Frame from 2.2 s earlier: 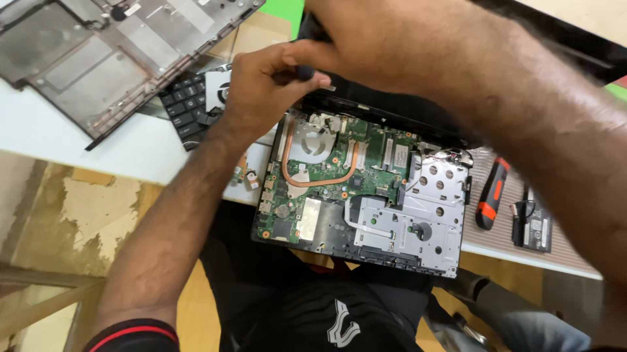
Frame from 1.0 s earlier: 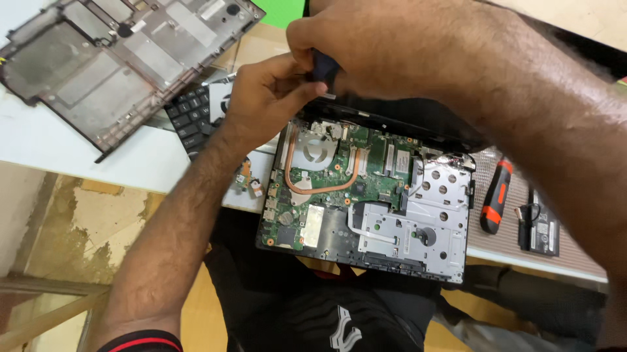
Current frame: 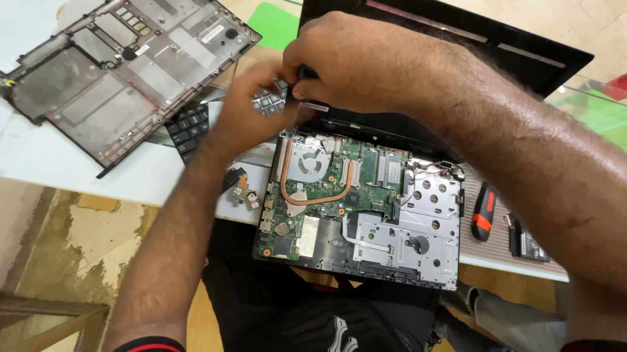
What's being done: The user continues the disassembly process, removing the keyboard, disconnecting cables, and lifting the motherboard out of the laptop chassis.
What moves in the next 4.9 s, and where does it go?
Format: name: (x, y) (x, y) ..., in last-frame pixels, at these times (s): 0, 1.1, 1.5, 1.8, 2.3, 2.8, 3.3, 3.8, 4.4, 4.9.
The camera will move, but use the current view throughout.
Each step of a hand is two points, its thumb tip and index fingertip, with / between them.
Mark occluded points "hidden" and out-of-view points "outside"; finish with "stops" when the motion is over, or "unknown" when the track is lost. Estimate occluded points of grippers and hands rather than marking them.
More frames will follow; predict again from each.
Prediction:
blue-handled screwdriver: (305, 75) (339, 83) (469, 152) (536, 222) (516, 247) (500, 250) (491, 248) (506, 233) stops
black laptop screen: (441, 59) (443, 86) (434, 72) (440, 74) (424, 67) (409, 77) (406, 79) (408, 75) (389, 85) (387, 92)
left hand: (287, 100)/(298, 75) (328, 65)/(328, 63) (326, 50)/(327, 37) (330, 43)/(326, 30) (316, 28)/(310, 20) (327, 33)/(325, 36) (331, 46)/(328, 47) (322, 30)/(316, 40) (317, 58)/(316, 60) (318, 80)/(315, 67)
right hand: (297, 100)/(297, 97) (379, 87)/(349, 73) (492, 173)/(495, 151) (538, 250)/(559, 234) (522, 274)/(537, 262) (509, 275)/(521, 264) (503, 274)/(514, 262) (517, 261)/(523, 250) stops

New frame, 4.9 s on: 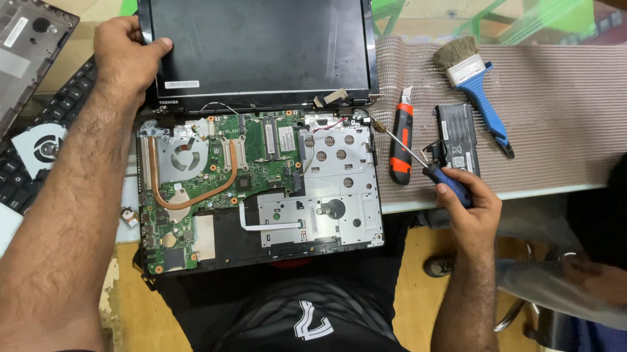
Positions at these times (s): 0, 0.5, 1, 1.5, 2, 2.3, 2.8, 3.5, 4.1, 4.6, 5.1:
blue-handled screwdriver: (424, 164) (419, 163) (411, 163) (367, 199) (333, 232) (320, 243) (315, 248) (318, 259) (318, 251) (381, 210) (445, 138)
left hand: (175, 45)/(163, 29) (180, 47)/(167, 37) (180, 49)/(154, 36) (287, 194)/(288, 162) (262, 230)/(268, 219) (255, 243)/(256, 232) (245, 245)/(244, 239) (240, 256)/(243, 249) (258, 246)/(258, 240) (236, 255)/(238, 231) (138, 266)/(134, 259)
right hand: (439, 191)/(445, 178) (437, 189)/(442, 177) (433, 189)/(438, 176) (407, 223)/(403, 209) (374, 256)/(369, 241) (368, 265)/(363, 248) (366, 269)/(362, 251) (370, 274)/(365, 256) (375, 266)/(369, 250) (424, 238)/(424, 222) (460, 170)/(471, 155)

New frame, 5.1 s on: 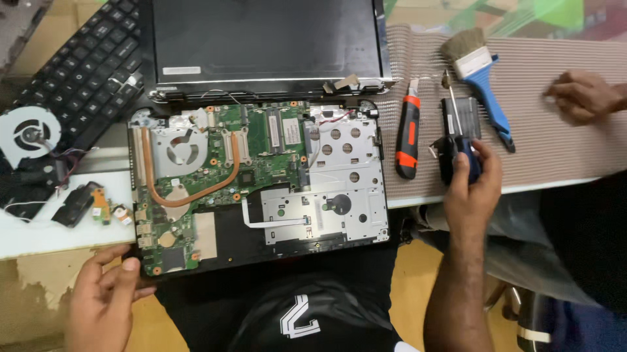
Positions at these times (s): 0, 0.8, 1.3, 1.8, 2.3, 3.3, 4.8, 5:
blue-handled screwdriver: (458, 132) (450, 116) stops
black laptop screen: (266, 24) (266, 24) (266, 24) (266, 24) (266, 24) (266, 24) (266, 24) (250, 28)
laptop base with green motherboard: (259, 187) (266, 185) (268, 182) (277, 176) (277, 165) (274, 184) (254, 184) (254, 184)
left hand: (132, 264)/(127, 257) (141, 240)/(156, 229) (131, 242)/(150, 230) (145, 233)/(160, 221) (144, 220)/(157, 204) (158, 239)/(167, 224) (151, 231)/(133, 230) (151, 230)/(137, 232)
right hand: (465, 163)/(476, 148) (385, 211)/(380, 215) (393, 220)/(382, 222) (403, 208)/(392, 212) (403, 197)/(392, 200) (394, 212)/(383, 209) (376, 32)/(384, 25) (342, 18)/(356, 11)

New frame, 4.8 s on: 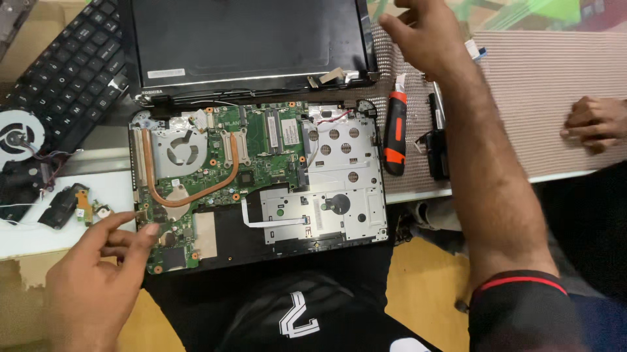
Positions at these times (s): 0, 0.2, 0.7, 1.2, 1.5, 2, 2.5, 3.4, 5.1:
black laptop screen: (247, 24) (243, 24) (244, 18) (245, 15) (238, 19) (231, 19) (230, 12) (230, 13) hidden
left hand: (154, 230)/(137, 229) (154, 229)/(141, 230) (156, 230)/(141, 227) (148, 239)/(121, 242) (87, 288)/(120, 259) (250, 270)/(252, 244) (271, 250)/(259, 222) (270, 251)/(259, 223) (267, 252)/(255, 219)
right hand: (382, 23)/(392, 16) (347, 9)/(363, 1) (355, 21)/(364, 16) outside outside/(409, 8) outside outside (393, 9)/outside unknown

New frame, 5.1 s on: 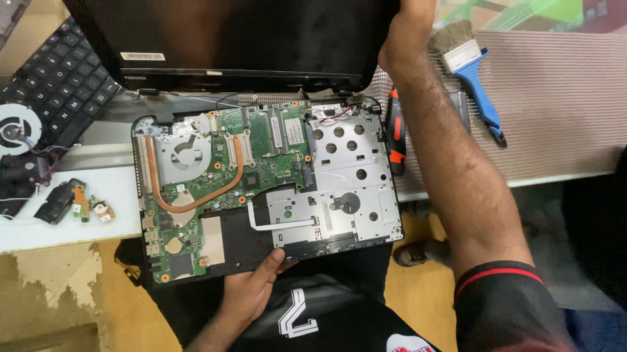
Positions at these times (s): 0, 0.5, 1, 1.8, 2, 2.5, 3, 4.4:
black laptop screen: hidden (251, 12) (252, 16) (250, 15) (251, 16) (248, 18) (272, 15) (255, 42)
left hand: (278, 259)/(264, 227) (290, 265)/(295, 256) (292, 324)/(299, 309) (129, 44)/(120, 13) (139, 60)/(125, 34) (138, 100)/(121, 62) (136, 112)/(130, 95) (150, 111)/(152, 100)

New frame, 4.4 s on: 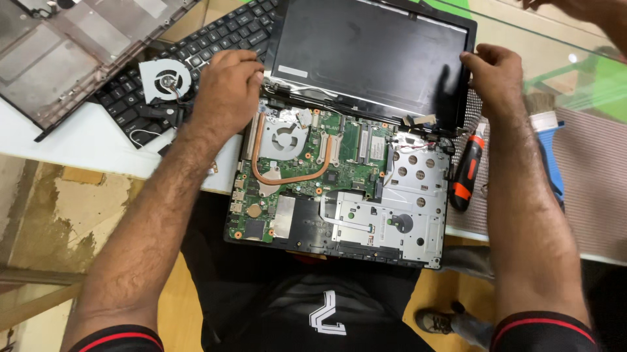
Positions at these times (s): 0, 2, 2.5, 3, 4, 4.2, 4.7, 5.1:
blue-handled paintbrush: (547, 144) (578, 136) (397, 161) (258, 133) (219, 216) (336, 113) (211, 247) outside
dark plastic laptop cover panel: (69, 39) hidden (69, 81) (14, 166) (8, 161) (16, 166) outside outside
right hand: (463, 60)/(476, 56) (575, 176)/(587, 168) (458, 218)/(443, 189) (286, 192)/(287, 161) (301, 252)/(291, 222) (383, 226)/(380, 181) (298, 289)/(277, 252) outside/(138, 341)

